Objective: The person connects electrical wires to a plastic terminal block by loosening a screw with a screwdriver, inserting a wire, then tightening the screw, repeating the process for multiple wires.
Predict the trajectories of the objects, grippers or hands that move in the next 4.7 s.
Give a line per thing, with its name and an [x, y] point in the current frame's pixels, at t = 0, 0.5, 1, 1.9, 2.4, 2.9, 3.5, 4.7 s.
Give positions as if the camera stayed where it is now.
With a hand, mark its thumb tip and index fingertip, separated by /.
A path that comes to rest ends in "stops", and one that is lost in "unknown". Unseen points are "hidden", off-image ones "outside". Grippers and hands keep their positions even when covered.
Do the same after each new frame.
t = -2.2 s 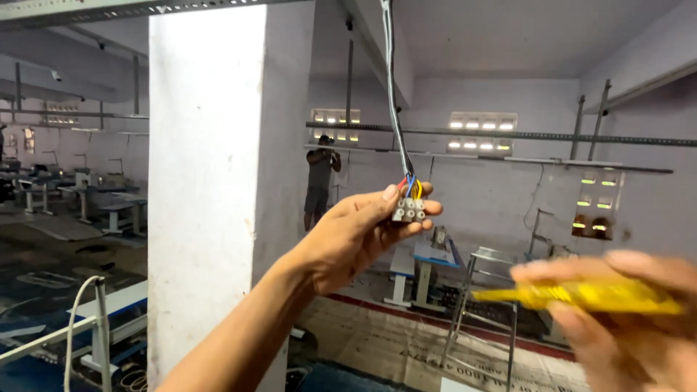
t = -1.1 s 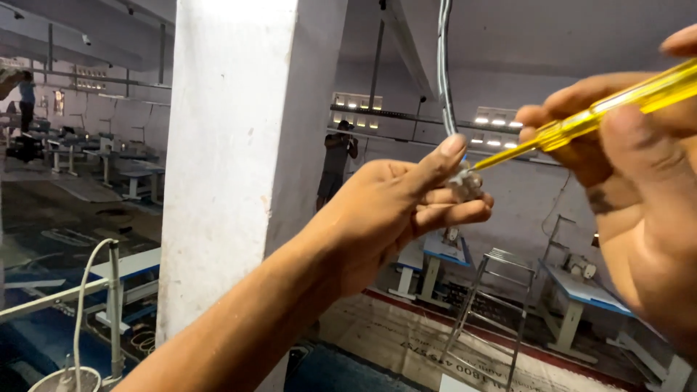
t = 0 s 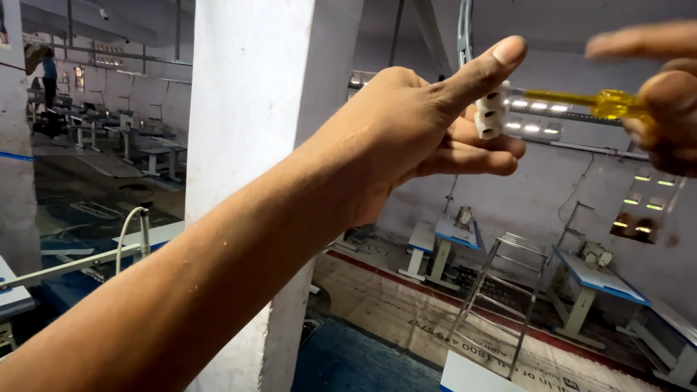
white plastic terminal block: [491, 112] [499, 109] [512, 107] [516, 103] [513, 105] [515, 109] [504, 111] [507, 93]
yellow screwdriver: [608, 103] [619, 89] [631, 86] [634, 103] [627, 107] [615, 119] [604, 127] [621, 107]
left hand: [502, 60]/[484, 147] [526, 52]/[491, 145] [540, 46]/[497, 128] [549, 33]/[504, 126] [549, 39]/[505, 134] [551, 59]/[511, 124] [537, 58]/[503, 126] [540, 27]/[501, 119]
right hand: [614, 109]/[592, 81] [613, 100]/[612, 67] [621, 105]/[599, 89] [620, 125]/[621, 94] [613, 127]/[584, 105] [622, 122]/[587, 119] [618, 132]/[589, 119] [642, 85]/[596, 97]

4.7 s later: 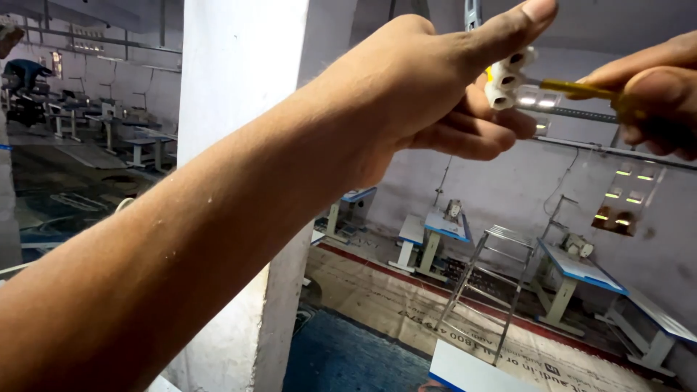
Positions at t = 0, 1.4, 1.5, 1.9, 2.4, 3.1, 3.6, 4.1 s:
white plastic terminal block: [509, 79] [514, 94] [514, 95] [517, 96] [498, 113] [500, 98] stops
yellow screwdriver: [616, 98] [633, 108] [633, 108] [614, 109] [615, 117] [617, 105] [599, 97] [592, 101]
left hand: [545, 10]/[501, 107] [539, 35]/[508, 118] [538, 37]/[507, 116] [539, 41]/[505, 119] [512, 56]/[493, 140] [535, 36]/[501, 128] [531, 24]/[499, 112] [536, 34]/[498, 126]
right hand: [639, 76]/[592, 89] [603, 121]/[599, 95] [603, 120]/[590, 92] [611, 120]/[583, 102] [596, 137]/[575, 103] [575, 124]/[561, 97] [578, 118]/[565, 87] [603, 95]/[568, 99]

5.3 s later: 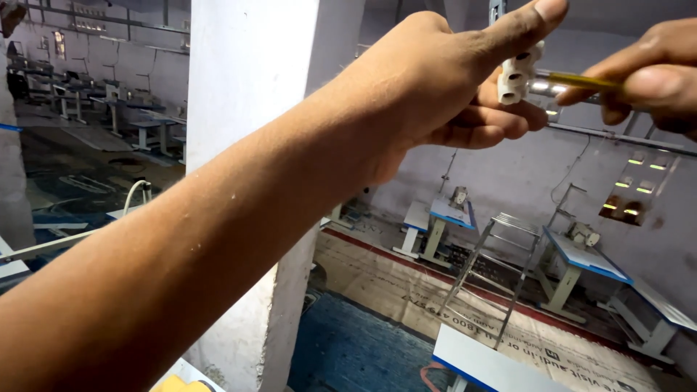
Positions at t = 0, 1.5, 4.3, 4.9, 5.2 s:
white plastic terminal block: [517, 75] [573, 45] [442, 162] [451, 153] [444, 153]
yellow screwdriver: [616, 87] [660, 65] [502, 169] [510, 150] [507, 150]
grey three-core power cord: hidden hidden [340, 316] [391, 262] [404, 225]
left hand: [565, 10]/[517, 111] outside/[556, 76] [326, 341]/[336, 315] [385, 268]/[389, 265] [398, 232]/[398, 234]
right hand: [629, 78]/[588, 85] [650, 92]/[627, 63] [473, 151]/[448, 156] [473, 144]/[455, 152] [469, 142]/[444, 154]

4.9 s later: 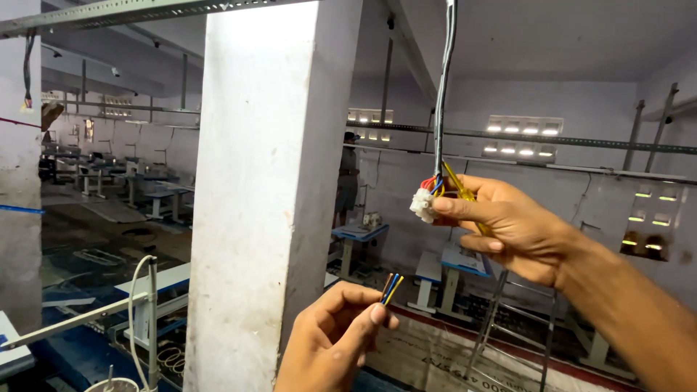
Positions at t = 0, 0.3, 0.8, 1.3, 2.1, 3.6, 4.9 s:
white plastic terminal block: [424, 205] [417, 205] [412, 199] [412, 195] [405, 192] [406, 190] [418, 185]
yellow screwdriver: [468, 199] [464, 200] [461, 198] [460, 201] [451, 200] [445, 207] [460, 201]
grey three-core power cord: [384, 301] [392, 266] [399, 233] [399, 230] [398, 224] [393, 224] [402, 208]
left hand: [380, 305]/[384, 303] [386, 272]/[388, 274] [395, 241]/[399, 243] [397, 239]/[399, 239] [395, 229]/[401, 231] [391, 231]/[395, 228] [401, 214]/[404, 218]
right hand: [439, 197]/[427, 203] [433, 196]/[418, 205] [431, 189]/[417, 205] [431, 183]/[416, 199] [424, 184]/[409, 196] [422, 181]/[408, 191] [429, 173]/[417, 187]

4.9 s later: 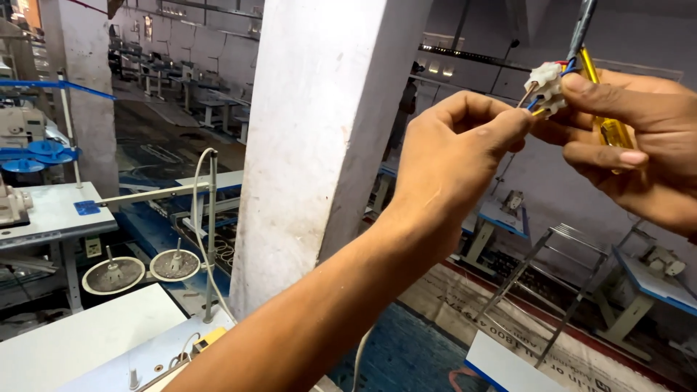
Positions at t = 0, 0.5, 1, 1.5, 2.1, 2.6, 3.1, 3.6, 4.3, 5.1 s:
white plastic terminal block: [547, 87] [550, 89] [548, 92] [548, 94] [547, 85] [550, 90] [551, 94] [550, 97] [538, 101] [548, 99]
yellow screwdriver: [607, 114] [611, 114] [612, 117] [610, 119] [605, 115] [607, 117] [611, 121] [609, 125] [604, 125] [622, 120]
grey three-core power cord: [525, 110] [532, 107] [533, 106] [529, 105] [523, 98] [530, 102] [372, 295] [361, 289] [338, 329] [337, 308]
left hand: [524, 117]/[521, 126] [538, 113]/[523, 129] [537, 119]/[522, 129] [533, 114]/[529, 122] [524, 103]/[523, 112] [533, 109]/[532, 119] [535, 107]/[529, 134] [519, 107]/[526, 133] [514, 107]/[505, 122] [513, 100]/[490, 128]
right hand: [573, 68]/[541, 92] [576, 73]/[551, 100] [574, 76]/[546, 98] [568, 76]/[545, 101] [570, 71]/[546, 94] [573, 77]/[547, 97] [572, 84]/[551, 101] [569, 90]/[548, 104] [561, 86]/[540, 102] [571, 83]/[548, 101]

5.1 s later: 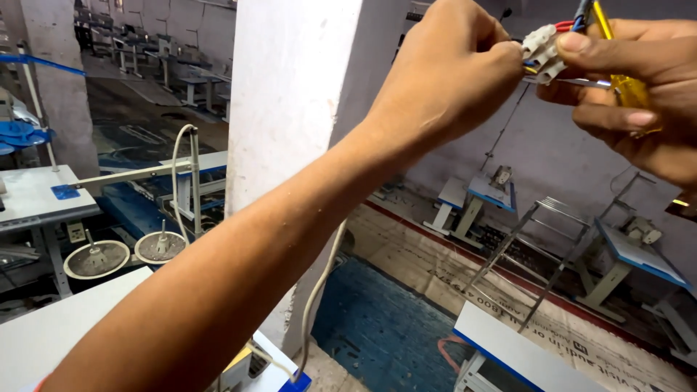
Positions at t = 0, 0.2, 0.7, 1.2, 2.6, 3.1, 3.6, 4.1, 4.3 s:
white plastic terminal block: [543, 53] [547, 47] [554, 51] [548, 59] [546, 79] [540, 81] [539, 82] [543, 76] [543, 74]
yellow screwdriver: [622, 74] [625, 70] [631, 76] [627, 83] [638, 127] [650, 111] [591, 96] [594, 96] [566, 76]
grey three-core power cord: [319, 283] [322, 288] [322, 298] [325, 298] [399, 211] [405, 206] [410, 207] stops
left hand: [506, 52]/[480, 87] [513, 51]/[493, 85] [528, 34]/[517, 59] [528, 50]/[508, 75] [531, 57]/[535, 82] [532, 61]/[532, 82] [537, 59]/[532, 83] [539, 52]/[535, 80] [536, 52]/[533, 80]
right hand: [570, 33]/[544, 56] [570, 26]/[546, 56] [582, 26]/[546, 54] [576, 40]/[542, 57] [607, 129]/[599, 97] [605, 97]/[591, 80] [596, 113]/[587, 95] [587, 102]/[567, 102] [622, 96]/[587, 65]

